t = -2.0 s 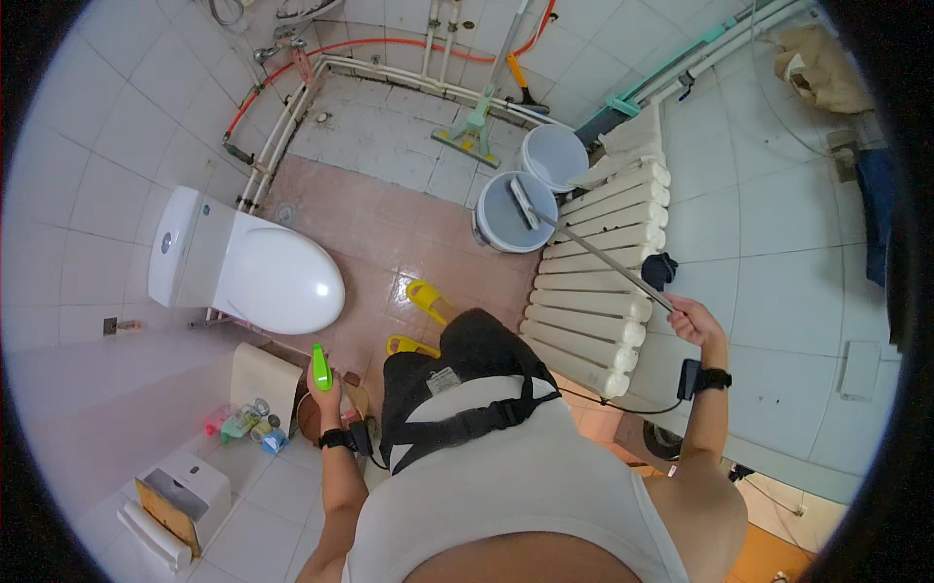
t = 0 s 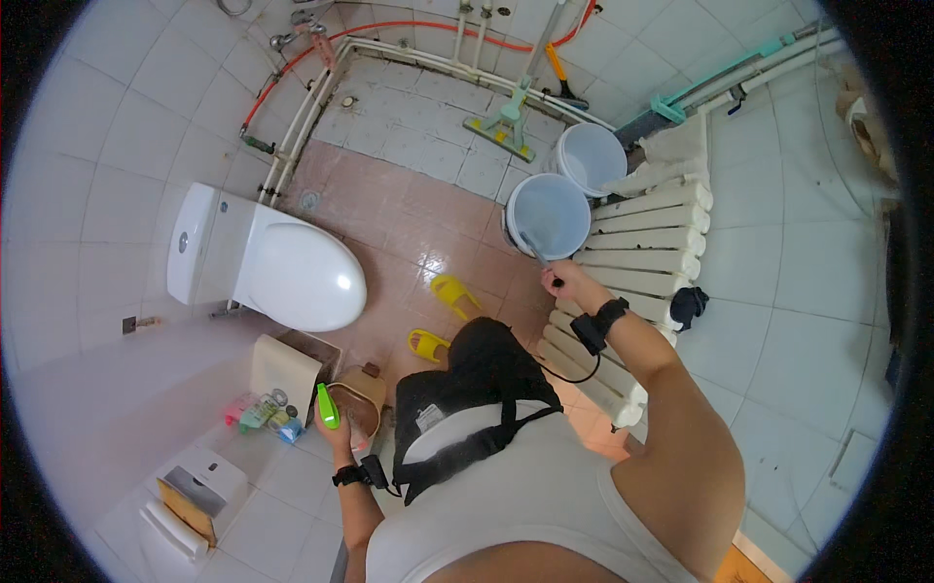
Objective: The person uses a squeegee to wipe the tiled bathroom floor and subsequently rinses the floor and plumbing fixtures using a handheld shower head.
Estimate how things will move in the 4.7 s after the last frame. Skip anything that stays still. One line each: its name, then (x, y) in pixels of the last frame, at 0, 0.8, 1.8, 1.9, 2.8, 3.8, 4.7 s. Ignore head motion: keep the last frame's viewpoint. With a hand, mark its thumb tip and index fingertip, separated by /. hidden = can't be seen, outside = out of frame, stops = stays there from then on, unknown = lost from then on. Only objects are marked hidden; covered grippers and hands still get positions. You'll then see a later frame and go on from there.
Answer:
squeegee with long metal handle: (546, 265) (574, 250) (579, 271) (584, 268) (575, 283) stops
spray bottle with green trigger: (334, 415) (341, 413) (308, 462) (310, 463) (283, 455) (285, 405) (275, 406)
left hand: (340, 406)/(320, 393) (346, 398)/(330, 386) (321, 432)/(317, 435) (325, 432)/(316, 434) (301, 422)/(300, 430) (304, 396)/(303, 398) (317, 392)/(310, 395)
right hand: (545, 264)/(548, 264) (616, 283)/(614, 278) (596, 285)/(596, 266) (611, 291)/(613, 274) (573, 290)/(564, 279) (583, 313)/(579, 300) (570, 315)/(568, 300)

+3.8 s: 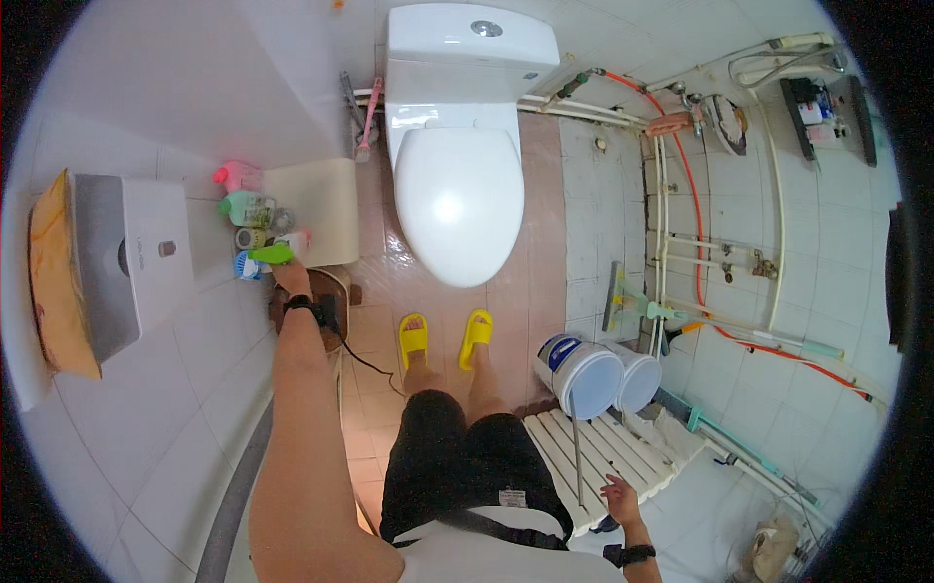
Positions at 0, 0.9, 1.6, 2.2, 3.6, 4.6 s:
left hand: (290, 249)/(283, 247) (316, 273)/(302, 262) (392, 328)/(392, 311) (434, 386)/(440, 351) (460, 385)/(465, 355) (688, 308)/(703, 273)
right hand: (608, 485)/(608, 474) (600, 479)/(601, 467) (634, 466)/(639, 451) (707, 418)/(714, 402) (847, 438)/(854, 431) unknown

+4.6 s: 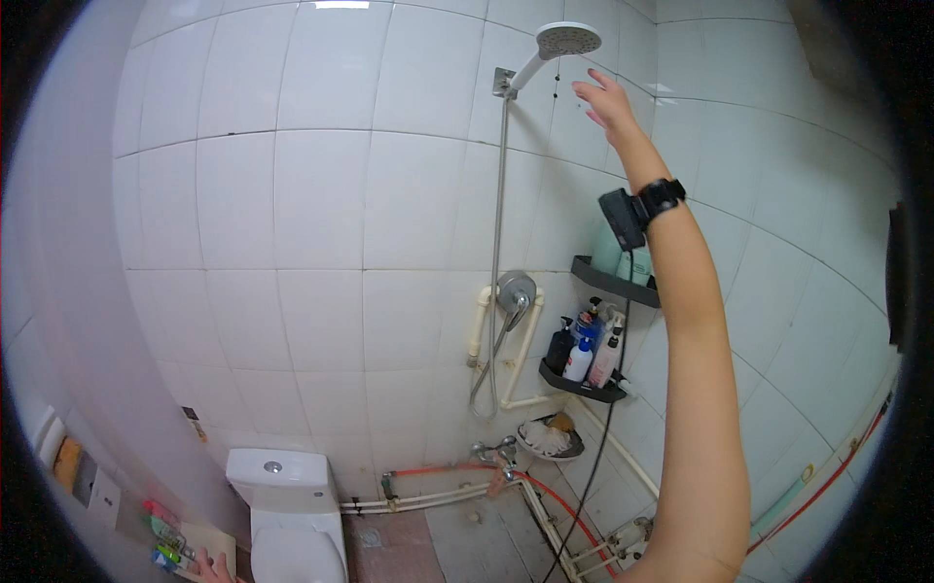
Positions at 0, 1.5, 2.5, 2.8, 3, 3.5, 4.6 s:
white handheld shower head: (550, 51) (614, 75) (400, 523) (372, 531) (357, 530) (363, 530) (374, 534)
left hand: (235, 580)/(215, 555) outside/(244, 563) (377, 564)/(366, 554) (359, 574)/(347, 566) (351, 578)/(340, 570) (350, 576)/(338, 566) (358, 580)/(346, 570)
right hand: (573, 81)/(587, 73) (662, 57)/(664, 60) (486, 371)/(490, 357) (519, 305)/(525, 301) (515, 300)/(513, 305) (520, 291)/(515, 297) (523, 287)/(519, 293)

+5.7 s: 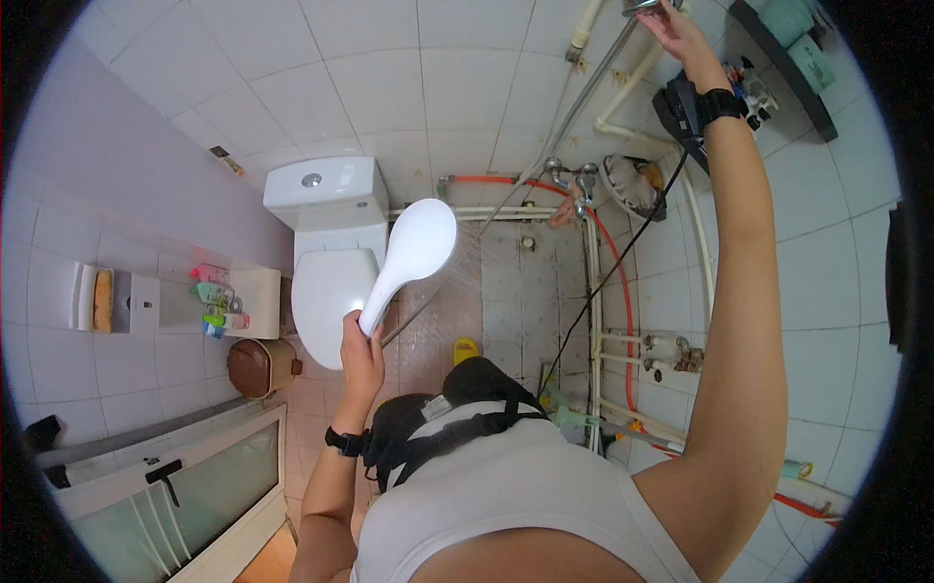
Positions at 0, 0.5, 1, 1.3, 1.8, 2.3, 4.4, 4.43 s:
white handheld shower head: (409, 258) (397, 244) (420, 240) (504, 263) (593, 321) (609, 359) (522, 276) (521, 275)
left hand: (375, 324)/(364, 311) (375, 325)/(362, 305) (404, 319)/(396, 293) (449, 336)/(457, 307) (436, 343)/(439, 317) (364, 339)/(361, 323) (465, 300)/(456, 290) (464, 299)/(455, 289)
right hand: (664, 1)/(655, 3) (715, 52)/(706, 49) (569, 284)/(552, 275) (486, 299)/(485, 289) (576, 311)/(572, 312) (603, 344)/(595, 344) (665, 17)/(657, 21) (658, 13)/(651, 17)

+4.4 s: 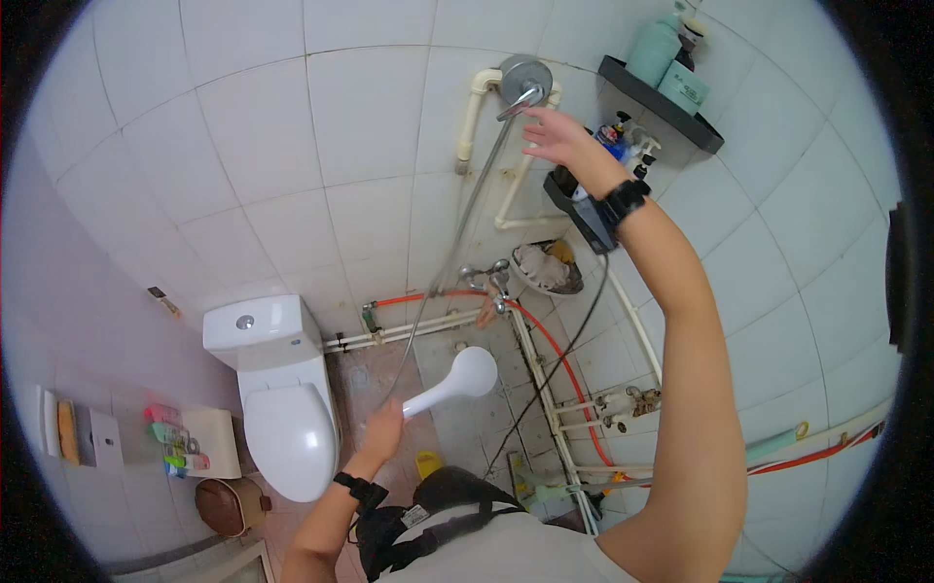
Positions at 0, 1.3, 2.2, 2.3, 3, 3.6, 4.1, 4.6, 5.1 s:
white handheld shower head: (455, 383) (463, 373) (461, 381) (460, 382) (478, 434) (545, 548) (547, 553) (536, 564) (512, 581)
left hand: (408, 417)/(397, 410) (413, 406)/(403, 398) (411, 415)/(402, 407) (410, 417)/(401, 409) (419, 457)/(409, 446) (252, 496)/(239, 477) (171, 534)/(156, 520) (147, 541)/(131, 527) (138, 543)/(124, 531)
right hand: (529, 106)/(524, 111) (527, 88)/(518, 97) (530, 90)/(529, 101) (531, 96)/(532, 108) (461, 432)/(450, 440) (548, 537)/(538, 534) (558, 546)/(543, 541) (544, 557)/(529, 551) (524, 578)/(517, 567)

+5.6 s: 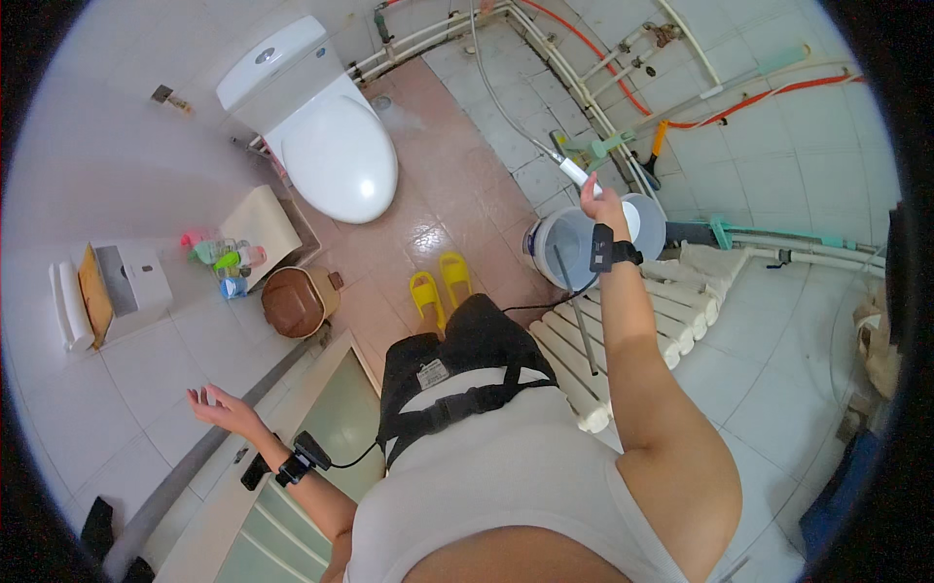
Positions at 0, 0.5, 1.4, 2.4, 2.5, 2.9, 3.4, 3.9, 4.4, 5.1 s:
white handheld shower head: (598, 195) (567, 193) (543, 180) (538, 170) (536, 170) (537, 169) (577, 170) (599, 158) (618, 146) (653, 136)
left hand: (208, 382)/(190, 386) (218, 397)/(201, 402) (222, 394)/(205, 400) (216, 383)/(200, 391) stops
right hand: (606, 184)/(588, 180) (573, 184)/(558, 178) (550, 179)/(535, 171) (546, 171)/(535, 165) (544, 170)/(533, 164) (544, 169)/(536, 162) (585, 165)/(578, 161) (612, 158)/(599, 148) (629, 137)/(616, 136) (649, 120)/(648, 129)

